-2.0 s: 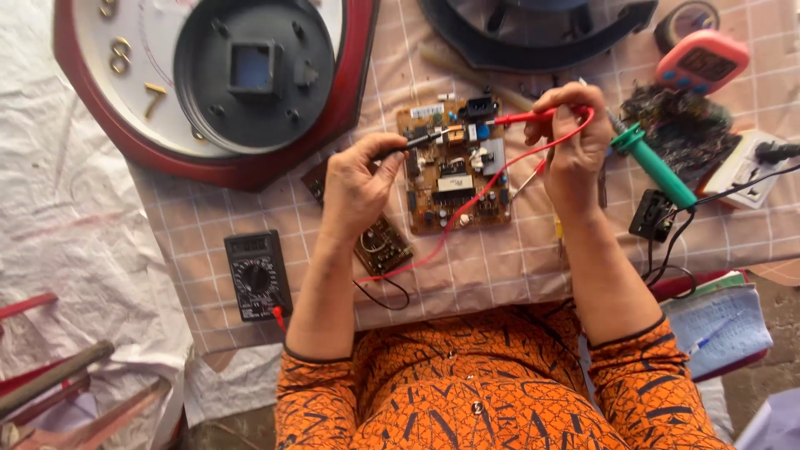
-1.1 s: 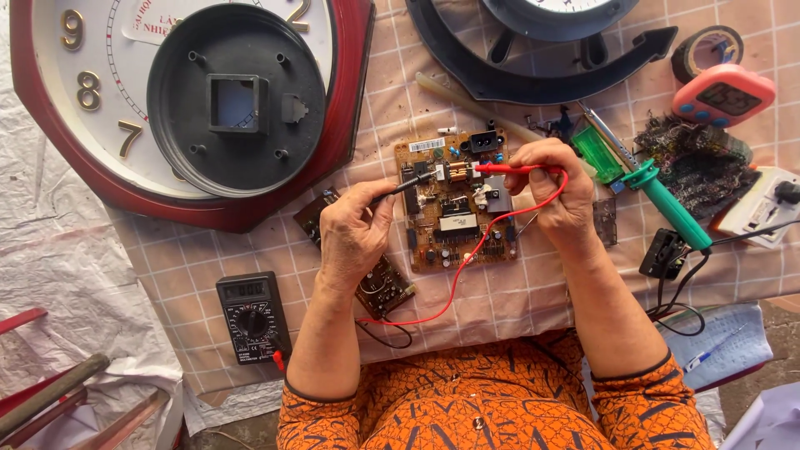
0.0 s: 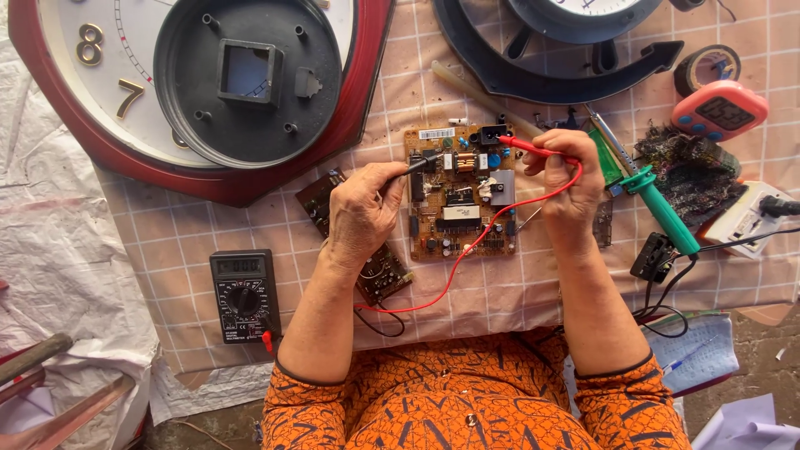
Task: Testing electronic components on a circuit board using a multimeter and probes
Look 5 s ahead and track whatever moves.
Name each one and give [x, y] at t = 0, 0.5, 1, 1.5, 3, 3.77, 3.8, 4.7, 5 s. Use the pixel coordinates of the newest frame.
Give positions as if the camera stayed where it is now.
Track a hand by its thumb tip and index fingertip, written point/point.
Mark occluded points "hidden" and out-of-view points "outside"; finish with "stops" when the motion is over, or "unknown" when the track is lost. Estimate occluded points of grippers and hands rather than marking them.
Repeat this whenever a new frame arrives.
red multimeter probe: [522, 146] [522, 147] [514, 150] [510, 151] [524, 166] [524, 168] [520, 168] [506, 170] [505, 168]
black multimeter probe: [412, 167] [414, 167] [410, 169] [411, 168] [443, 164] [435, 183] [434, 183] [429, 201] [351, 247]
left hand: [402, 173]/[408, 170] [405, 175]/[409, 170] [405, 175]/[410, 170] [405, 177]/[410, 168] [440, 166]/[444, 164] [422, 190]/[423, 186] [421, 191]/[423, 186] [404, 241]/[434, 222] [320, 270]/[336, 247]
right hand: [556, 150]/[549, 149] [553, 152]/[547, 150] [543, 156]/[538, 157] [543, 167]/[542, 156] [559, 166]/[547, 165] [546, 169]/[540, 160] [542, 170]/[537, 161] [528, 171]/[526, 166] [530, 167]/[529, 163]

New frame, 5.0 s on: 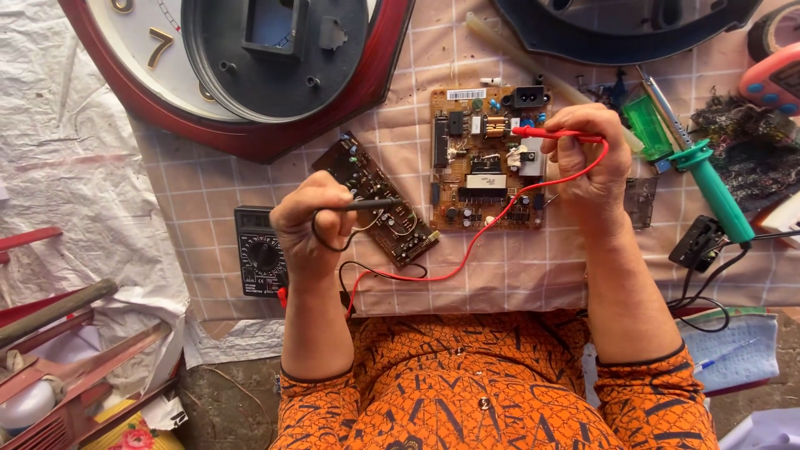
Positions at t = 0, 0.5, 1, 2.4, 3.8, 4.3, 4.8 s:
red multimeter probe: [538, 132] [541, 135] [541, 132] [528, 155] [533, 140] stops
black multimeter probe: [365, 204] [434, 148] [438, 154] [430, 155] [439, 145] [445, 154] [450, 152]
left hand: [331, 224]/[351, 204] [427, 148]/[441, 141] [432, 156]/[425, 129] [428, 154]/[425, 147] [436, 151]/[435, 147] [442, 159]/[440, 152] [448, 159]/[448, 154]
right hand: [565, 132]/[565, 127] [566, 132]/[567, 127] [567, 131]/[570, 124] [549, 150]/[552, 148] [562, 139]/[560, 135] stops

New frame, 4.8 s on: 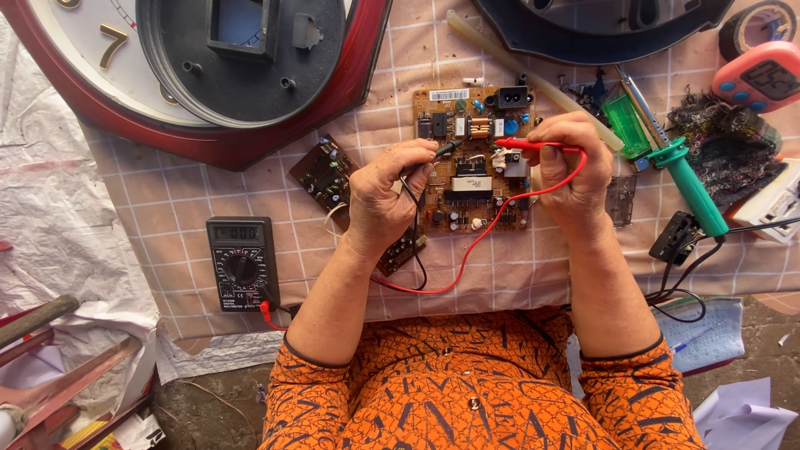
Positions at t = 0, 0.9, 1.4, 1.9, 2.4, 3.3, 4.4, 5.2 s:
red multimeter probe: [520, 145] [537, 149] [537, 150] [537, 151] [533, 158] [538, 152] [545, 157] [555, 157]
black multimeter probe: [436, 155] [435, 159] [437, 159] [435, 160] [433, 162] [428, 167] [426, 165] [420, 171]
left hand: [434, 162]/[434, 157] [433, 164]/[433, 157] [433, 163]/[433, 158] [433, 165]/[433, 158] [429, 164]/[429, 159] [423, 164]/[420, 161] [422, 164]/[419, 162] [417, 169]/[417, 169]
right hand: [545, 143]/[544, 138] [571, 141]/[565, 139] [570, 142]/[564, 140] [570, 147]/[567, 145] [557, 156]/[553, 160] [567, 150]/[562, 145] [571, 158]/[566, 155] [584, 148]/[580, 148]

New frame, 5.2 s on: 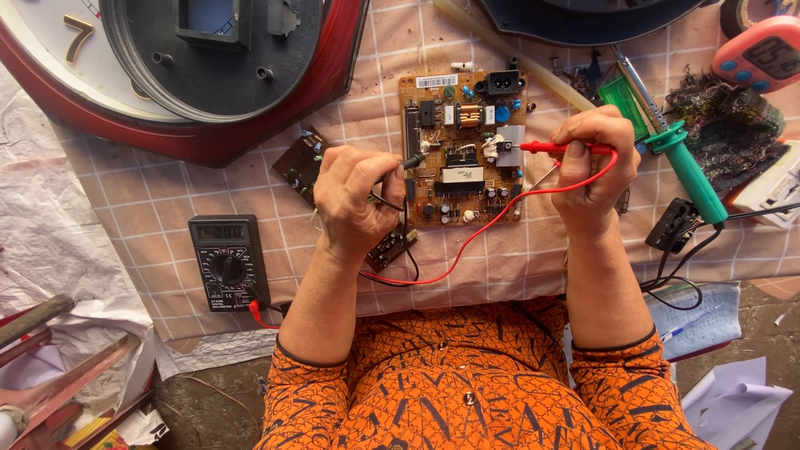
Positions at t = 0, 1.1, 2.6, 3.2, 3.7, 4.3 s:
red multimeter probe: [545, 148] [517, 167] [537, 170] [515, 163] stops
black multimeter probe: [404, 166] [413, 180] [405, 179] [401, 173] [392, 177] [398, 184]
left hand: [401, 164]/[401, 164] [410, 168]/[405, 164] [405, 169]/[396, 172] [396, 162]/[396, 165] [385, 165]/[389, 167] [394, 171]/[399, 173]
right hand: [575, 138]/[572, 137] [529, 149]/[528, 151] [548, 141]/[547, 147] [541, 149]/[537, 150] [527, 155]/[524, 151] [528, 152]/[526, 150]

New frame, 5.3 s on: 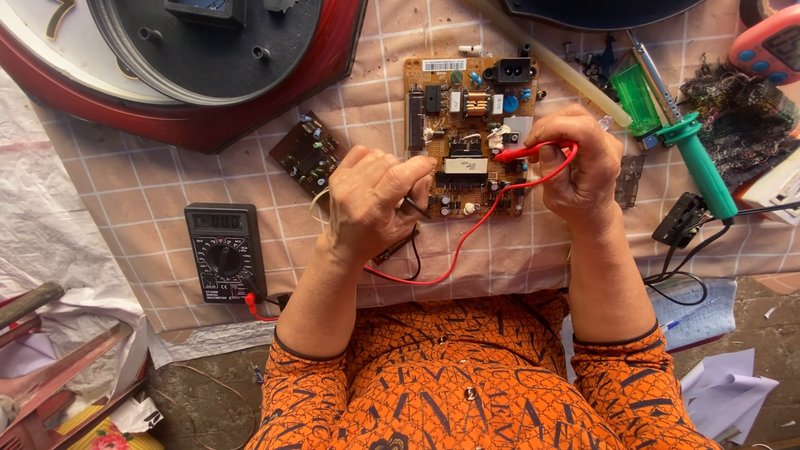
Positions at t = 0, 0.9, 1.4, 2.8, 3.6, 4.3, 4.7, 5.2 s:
red multimeter probe: [519, 154] [518, 153] [520, 163] [517, 166] [517, 169] [519, 167] [553, 159] [543, 164]
left hand: [427, 174]/[435, 163] [424, 172]/[432, 147] [414, 172]/[415, 148] [424, 182]/[438, 163] [436, 199]/[440, 181] [430, 186]/[435, 166] [412, 174]/[414, 152] [423, 175]/[422, 156]
right hand: [540, 144]/[537, 139] [535, 149]/[543, 136] [537, 153]/[541, 150] [525, 163]/[528, 153] [523, 166]/[532, 166] [525, 163]/[521, 149] [573, 135]/[575, 139] [552, 151]/[554, 150]

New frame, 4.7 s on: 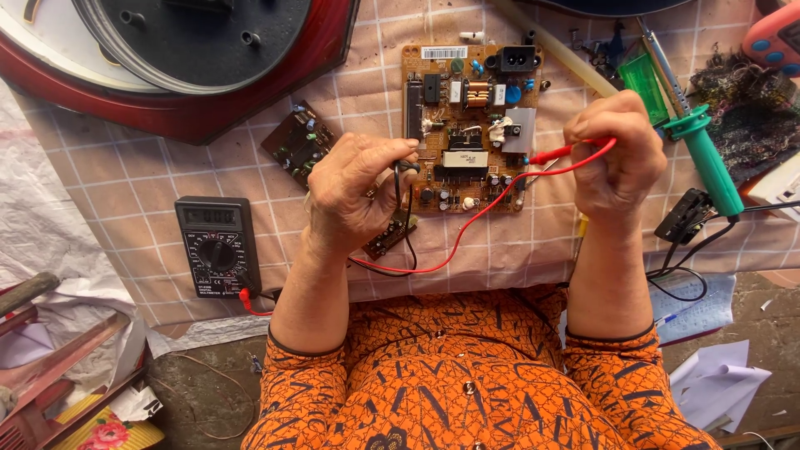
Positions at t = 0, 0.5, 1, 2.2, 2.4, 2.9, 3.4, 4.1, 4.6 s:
red multimeter probe: [556, 154] [545, 159] [546, 159] [540, 160] [531, 161] [533, 161] [533, 159] [556, 159] [549, 158]
black multimeter probe: [404, 165] [404, 165] [403, 165] [395, 161] [395, 162] [401, 163] [409, 165] [428, 167] [422, 175]
left hand: [409, 170]/[411, 146] [420, 170]/[419, 151] [418, 165]/[418, 149] [411, 162]/[408, 142] [414, 163]/[411, 144] [416, 163]/[412, 150] [421, 168]/[418, 151] [432, 171]/[434, 148] [439, 183]/[430, 170]
right hand: [578, 129]/[580, 134] [555, 146]/[557, 144] [560, 146]/[559, 150] [550, 150]/[548, 158] [537, 156]/[534, 167] [542, 160]/[539, 167] [544, 152]/[538, 158] [557, 167]/[536, 159] [546, 164]/[537, 152]

